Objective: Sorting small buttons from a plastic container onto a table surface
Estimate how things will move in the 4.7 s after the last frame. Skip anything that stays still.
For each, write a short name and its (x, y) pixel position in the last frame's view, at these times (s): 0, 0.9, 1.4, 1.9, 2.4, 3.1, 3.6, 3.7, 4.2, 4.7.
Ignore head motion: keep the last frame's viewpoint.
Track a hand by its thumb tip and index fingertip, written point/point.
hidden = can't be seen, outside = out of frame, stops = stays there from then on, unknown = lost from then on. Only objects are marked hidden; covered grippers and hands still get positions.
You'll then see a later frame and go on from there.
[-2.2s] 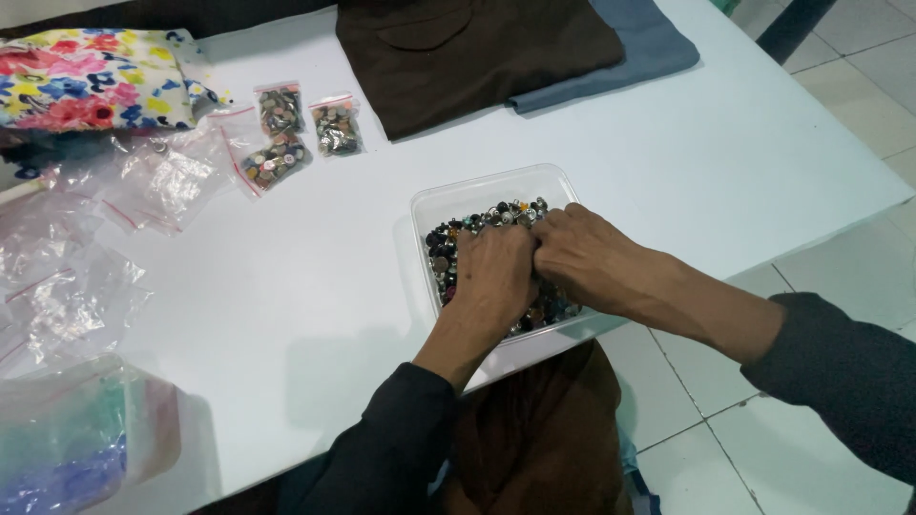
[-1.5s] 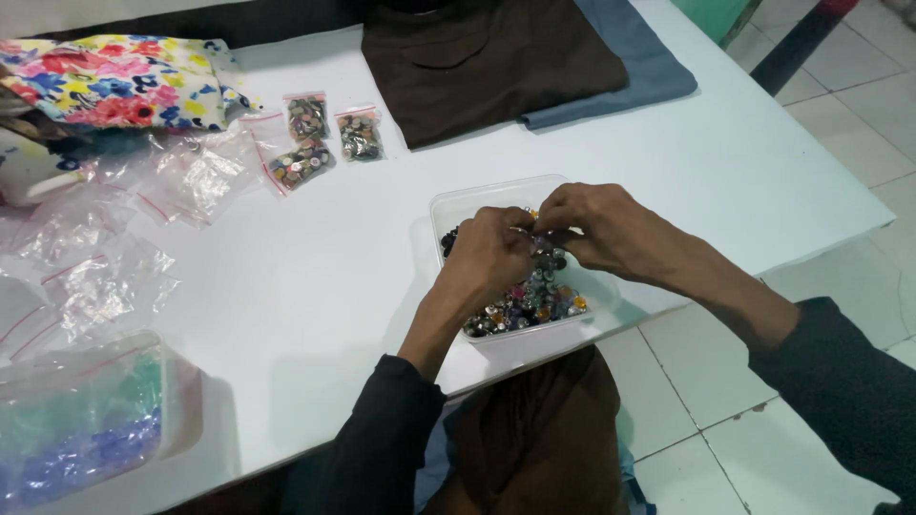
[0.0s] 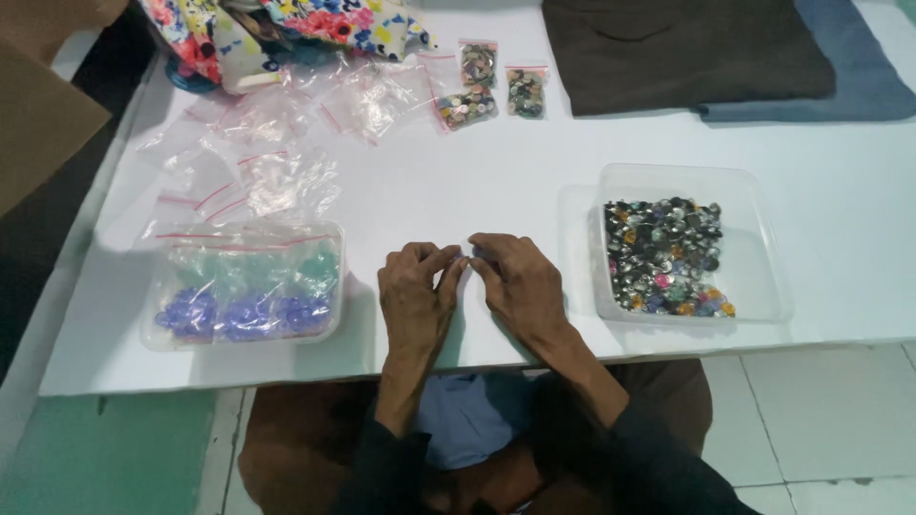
left hand: (465, 261)/(459, 252) (479, 251)/(471, 236) (645, 250)/(654, 253) (665, 266)/(673, 272) (651, 253)/(657, 260) (679, 222)/(688, 218) (692, 189)/(702, 182) (688, 188)/(695, 182) (687, 190)/(694, 178) (711, 209)/(716, 186)
right hand: (473, 258)/(474, 243) (520, 278)/(495, 262) (662, 228)/(647, 213) (705, 203)/(685, 195) (727, 262)/(727, 270) (724, 268)/(716, 266) (722, 211)/(708, 200) (716, 216)/(705, 203) (720, 207)/(726, 185) (726, 203)/(745, 168)

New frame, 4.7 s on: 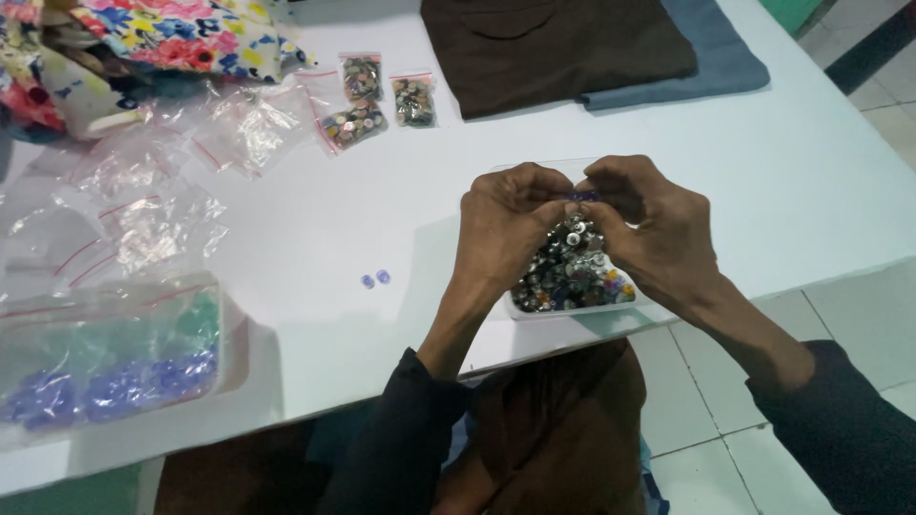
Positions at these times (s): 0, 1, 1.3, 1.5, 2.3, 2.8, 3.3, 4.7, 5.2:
small bunch of translucent purple buttons: (581, 195) (372, 299) (366, 298) (362, 300) (369, 292) stops
left hand: (574, 209)/(575, 186) (365, 312)/(361, 298) (363, 316)/(350, 289) (357, 312)/(325, 279) (361, 305)/(344, 273) (472, 285)/(481, 267) (545, 298)/(543, 264) (562, 256)/(561, 218) (548, 232)/(555, 218)
right hand: (584, 201)/(591, 168) (382, 301)/(374, 276) (376, 306)/(364, 273) (379, 307)/(374, 267) (372, 297)/(379, 259) (509, 302)/(500, 273) (592, 294)/(594, 280) (578, 234)/(561, 218) (600, 245)/(585, 238)

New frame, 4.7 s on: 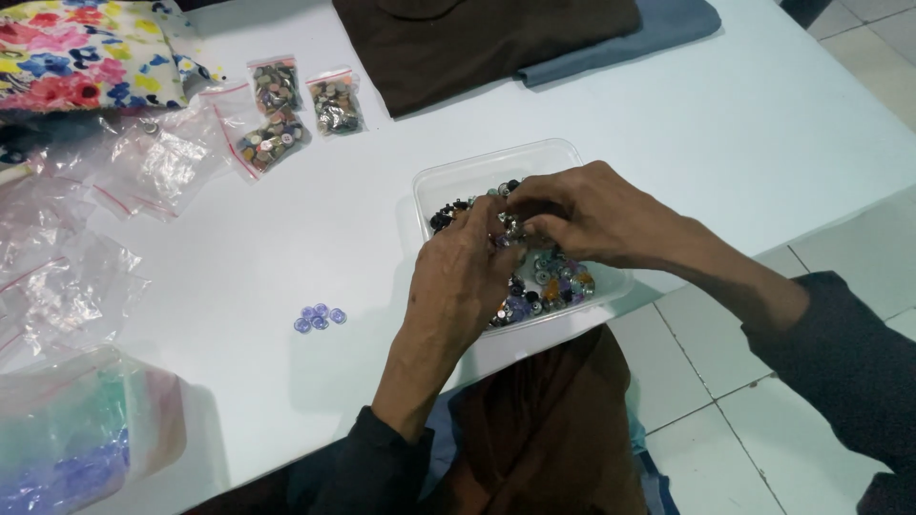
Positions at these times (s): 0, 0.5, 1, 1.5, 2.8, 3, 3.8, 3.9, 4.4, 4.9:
left hand: (514, 250)/(507, 209) (496, 226)/(501, 211) (485, 221)/(487, 199) (473, 221)/(478, 214) (502, 242)/(510, 226) (502, 251)/(509, 235) (515, 233)/(509, 219) (518, 231)/(510, 218) (503, 221)/(488, 208) (517, 223)/(503, 205)
right hand: (525, 226)/(507, 210) (553, 232)/(538, 226) (539, 241)/(522, 231) (527, 222)/(509, 221) (553, 235)/(541, 231) (573, 231)/(575, 241) (524, 214)/(497, 201) (525, 215)/(501, 195) (514, 225)/(497, 194) (517, 222)/(504, 194)

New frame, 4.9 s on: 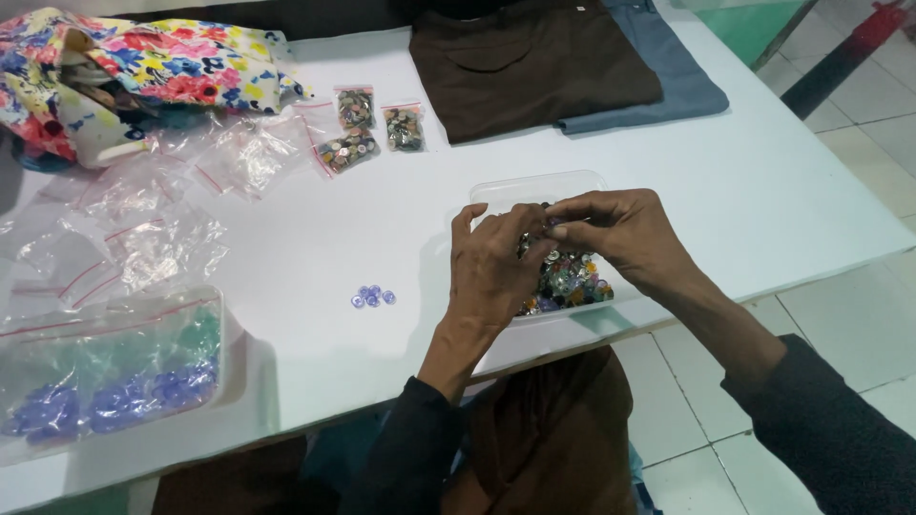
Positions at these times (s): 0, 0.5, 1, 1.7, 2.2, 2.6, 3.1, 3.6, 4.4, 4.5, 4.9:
pair of translucent purple buttons: (551, 225) (426, 265) (369, 316) (366, 320) (369, 309) (379, 310) stops
left hand: (552, 239)/(543, 222) (438, 275)/(427, 267) (373, 323)/(362, 317) (364, 329)/(329, 302) (367, 316)/(337, 289) (375, 328)/(340, 293) (515, 274)/(522, 266) (505, 268)/(528, 255) (511, 286)/(526, 275) (513, 284)/(528, 271) (516, 282)/(531, 269)
right hand: (554, 236)/(545, 213) (436, 269)/(423, 251) (388, 317)/(379, 313) (383, 323)/(392, 285) (381, 313)/(383, 287) (387, 324)/(385, 288) (563, 283)/(540, 276) (565, 264)/(539, 253) (570, 298)/(563, 286) (572, 291)/(569, 282) (569, 299)/(564, 294)

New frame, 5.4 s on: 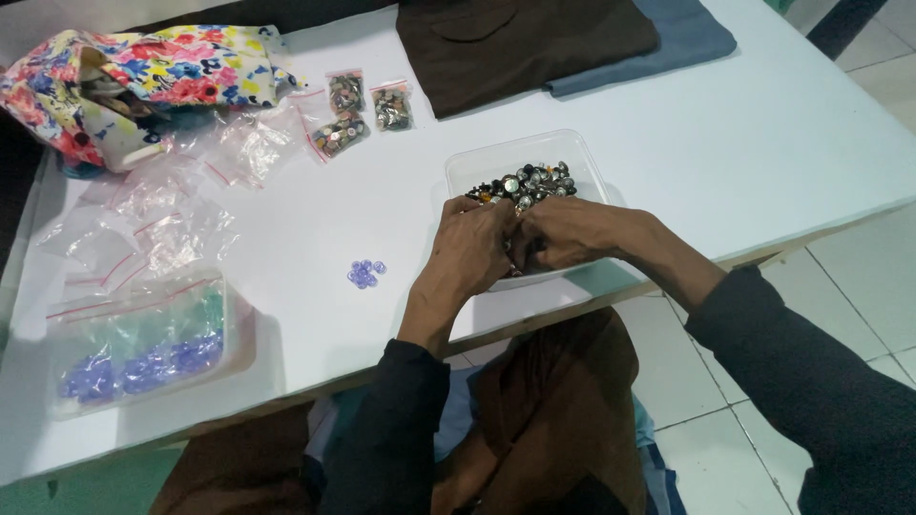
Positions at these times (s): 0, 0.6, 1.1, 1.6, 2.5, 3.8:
left hand: (495, 250)/(506, 233) (500, 254)/(504, 218) (491, 244)/(505, 216) (496, 227)/(507, 216) (500, 244)/(515, 235) (530, 225)/(519, 209)
right hand: (530, 263)/(519, 267) (526, 229)/(517, 233) (522, 201)/(513, 187) (523, 199)/(518, 179) (528, 192)/(514, 183) (529, 207)/(516, 190)

